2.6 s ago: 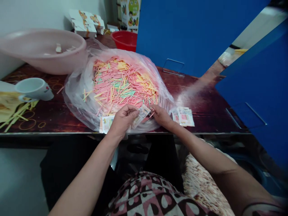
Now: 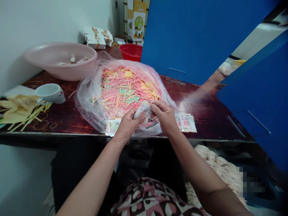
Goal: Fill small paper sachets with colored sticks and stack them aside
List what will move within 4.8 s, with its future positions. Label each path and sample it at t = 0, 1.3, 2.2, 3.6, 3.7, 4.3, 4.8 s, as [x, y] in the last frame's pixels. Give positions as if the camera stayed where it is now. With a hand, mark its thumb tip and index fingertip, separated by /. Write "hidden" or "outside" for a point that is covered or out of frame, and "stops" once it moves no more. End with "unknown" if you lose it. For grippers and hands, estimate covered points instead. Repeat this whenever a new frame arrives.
small printed sachet: [143, 112] [188, 119] [186, 122] stops
left hand: [148, 116]/[143, 112] [125, 121]/[126, 121] [129, 120]/[128, 121] [127, 120]/[124, 125] [125, 119]/[122, 123] [124, 119]/[123, 122] [125, 118]/[125, 119]
right hand: [149, 105]/[148, 102] [188, 113]/[188, 112] [132, 120]/[135, 121] [142, 114]/[141, 117] [142, 115]/[140, 117] [140, 116]/[139, 116] [138, 117]/[139, 117]

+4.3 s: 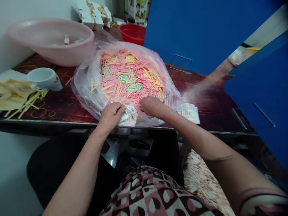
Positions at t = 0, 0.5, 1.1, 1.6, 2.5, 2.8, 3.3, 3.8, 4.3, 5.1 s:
small printed sachet: [128, 112] [129, 113] [144, 110] [138, 101] [145, 107] [144, 107] [142, 106] [147, 102] [186, 112] [187, 113]
small printed sachet: hidden hidden hidden hidden hidden hidden hidden hidden [125, 114] [142, 115]
bunch of pink sticks: hidden hidden hidden [148, 104] [153, 96] [156, 91] [140, 109] hidden hidden hidden
left hand: [125, 108]/[124, 112] [126, 108]/[126, 109] [141, 106]/[140, 107] [139, 97]/[133, 98] [145, 101]/[137, 101] [145, 101]/[138, 101] [144, 99]/[136, 100] [147, 105]/[141, 98] [124, 113]/[123, 112] [141, 113]/[141, 112]
right hand: [141, 106]/[141, 106] [140, 107]/[140, 107] [145, 99]/[150, 104] [144, 100]/[145, 104] unknown

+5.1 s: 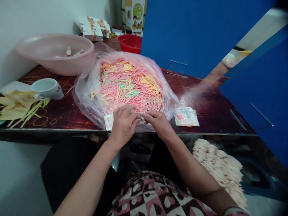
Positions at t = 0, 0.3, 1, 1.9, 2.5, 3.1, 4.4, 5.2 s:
small printed sachet: [140, 119] [142, 122] [139, 121] [130, 113] [126, 111] [127, 109] [134, 112] [134, 110]
bunch of pink sticks: hidden hidden hidden hidden hidden [145, 103] [150, 95] [143, 102]
left hand: [140, 118]/[139, 117] [139, 121]/[139, 115] [137, 118]/[138, 120] [125, 113]/[125, 113] [123, 109]/[123, 111] [125, 107]/[122, 107] [136, 109]/[130, 110] [136, 108]/[131, 108]
right hand: [140, 114]/[140, 120] [148, 117]/[145, 120] [142, 112]/[147, 122] [140, 106]/[139, 108] [140, 105]/[142, 105] [144, 99]/[143, 101] [150, 92]/[140, 94] [141, 99]/[134, 98]

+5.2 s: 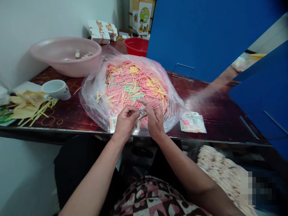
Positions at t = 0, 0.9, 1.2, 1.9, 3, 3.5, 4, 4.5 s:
small printed sachet: [140, 115] [145, 114] [153, 110] [189, 120] [194, 122] stops
small printed sachet: hidden hidden hidden [128, 122] [145, 120] [139, 115] [138, 115] [139, 113]
bunch of pink sticks: [149, 107] [144, 116] hidden hidden hidden hidden hidden hidden
left hand: [142, 112]/[137, 111] [146, 113]/[140, 105] [144, 114]/[138, 104] [128, 120]/[127, 119] [144, 123]/[143, 115] [135, 114]/[136, 116] [133, 115]/[134, 116] [134, 113]/[134, 114]
right hand: [148, 103]/[140, 102] [146, 106]/[146, 100] [152, 107]/[150, 112] [189, 119]/[191, 114] [150, 122]/[150, 123] [150, 108]/[146, 110] [147, 105]/[146, 106] [146, 105]/[146, 106]

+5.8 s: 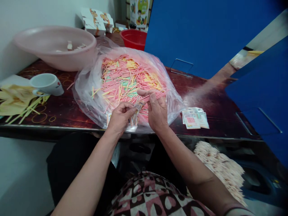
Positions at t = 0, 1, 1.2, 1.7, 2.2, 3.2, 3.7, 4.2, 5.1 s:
small printed sachet: [137, 110] [134, 107] [136, 110] [137, 111] [142, 112] [160, 110] [188, 116] [190, 119] [190, 119]
small printed sachet: hidden hidden hidden hidden hidden hidden [126, 117] [136, 118] [141, 117]
bunch of pink sticks: [152, 98] [133, 110] hidden hidden hidden hidden hidden hidden hidden
left hand: [138, 110]/[133, 109] [132, 106]/[128, 106] [134, 107]/[130, 107] [135, 109]/[133, 108] [139, 112]/[138, 113] [140, 115]/[136, 109] [124, 117]/[123, 116] [135, 115]/[133, 117] [142, 115]/[141, 113]
right hand: [152, 93]/[139, 93] [146, 107]/[144, 108] [143, 108]/[144, 110] [148, 100]/[148, 102] [149, 105]/[148, 107] [160, 107]/[157, 110] [187, 116]/[189, 111] [149, 114]/[145, 115] [143, 108]/[148, 119]

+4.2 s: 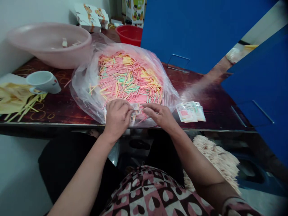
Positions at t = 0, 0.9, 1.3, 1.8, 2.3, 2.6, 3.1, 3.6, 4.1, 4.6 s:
small printed sachet: [134, 112] [138, 111] [128, 110] [130, 108] [131, 106] [130, 104] [143, 108] stops
left hand: [132, 109]/[131, 112] [139, 109]/[138, 108] [125, 108]/[124, 111] [127, 108]/[128, 108] [127, 106]/[127, 107] [126, 105]/[127, 107] [141, 106]/[139, 110] [138, 105]/[138, 109] [139, 105]/[138, 109] [141, 106]/[140, 108]
right hand: [145, 108]/[143, 109] [140, 102]/[145, 113] [143, 107]/[142, 107] [139, 106]/[138, 107] [139, 107]/[138, 108] [143, 101]/[143, 101] [145, 103]/[142, 103] [142, 106]/[139, 106] [143, 103]/[141, 105] [139, 106]/[140, 107]

